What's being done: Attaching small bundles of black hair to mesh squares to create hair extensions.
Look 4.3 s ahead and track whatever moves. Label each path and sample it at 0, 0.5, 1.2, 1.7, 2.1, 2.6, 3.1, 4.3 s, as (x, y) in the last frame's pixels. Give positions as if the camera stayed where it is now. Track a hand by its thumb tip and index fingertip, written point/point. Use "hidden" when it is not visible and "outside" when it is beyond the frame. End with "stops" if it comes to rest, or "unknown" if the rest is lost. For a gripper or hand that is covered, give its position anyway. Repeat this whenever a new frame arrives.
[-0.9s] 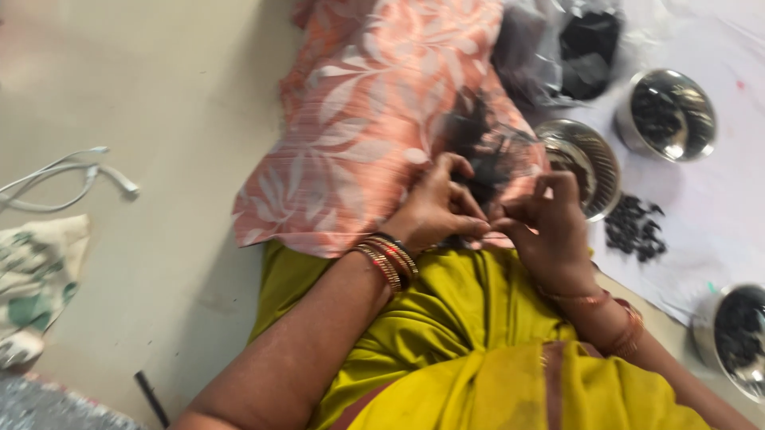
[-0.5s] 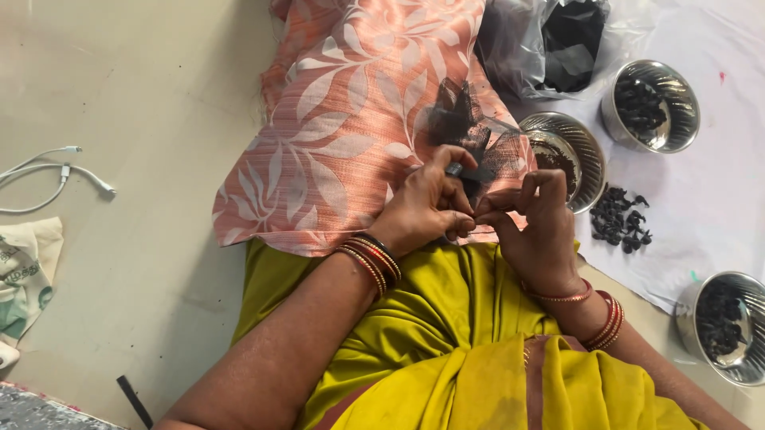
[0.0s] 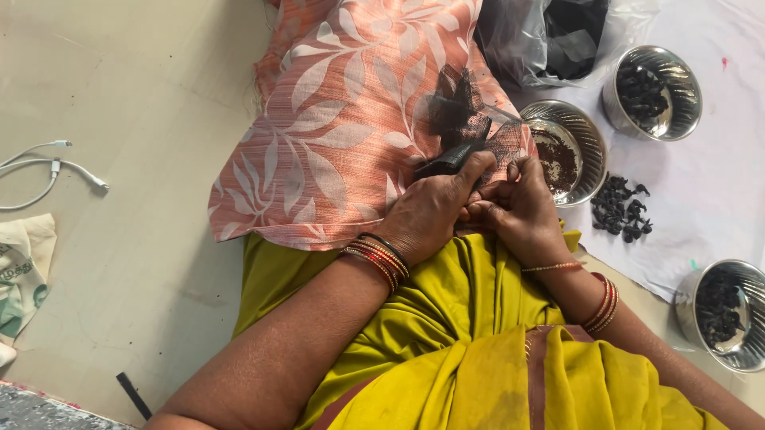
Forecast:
bunch of black mesh squares: (452, 159) (455, 164) (447, 167) (440, 170) (447, 156) (468, 160) (463, 158) (475, 169)
small folded black mesh piece: (469, 205) hidden hidden hidden hidden (645, 209) hidden hidden
left hand: (469, 204)/(489, 156) (471, 209)/(495, 175) (479, 214)/(492, 193) (481, 214)/(486, 201) (469, 204)/(494, 157) (462, 169)/(456, 147) (443, 142)/(448, 132) (489, 205)/(484, 202)
right hand: (478, 201)/(509, 179) (473, 200)/(488, 176) (471, 201)/(485, 177) (471, 200)/(472, 169) (520, 185)/(522, 173) (651, 203)/(686, 208) (656, 208)/(665, 207) (510, 189)/(501, 187)

